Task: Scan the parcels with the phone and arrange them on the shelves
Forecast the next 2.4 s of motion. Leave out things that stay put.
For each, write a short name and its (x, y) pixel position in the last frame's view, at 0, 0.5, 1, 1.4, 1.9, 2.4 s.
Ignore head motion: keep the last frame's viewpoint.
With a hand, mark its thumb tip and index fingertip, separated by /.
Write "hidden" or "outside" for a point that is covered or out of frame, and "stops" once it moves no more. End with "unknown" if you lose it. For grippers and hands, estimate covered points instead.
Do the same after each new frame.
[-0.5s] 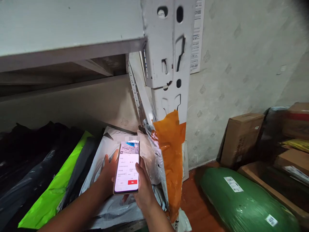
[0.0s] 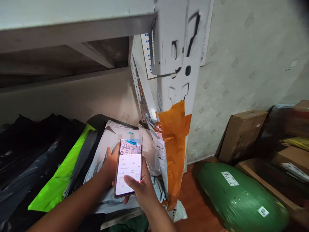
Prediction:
smartphone: (129, 168) (127, 186) (125, 208) (125, 223) outside (129, 231)
right hand: (123, 175)/(130, 157) (126, 209)/(131, 171) outside/(131, 190) outside/(131, 198) outside/(132, 202) outside/(135, 202)

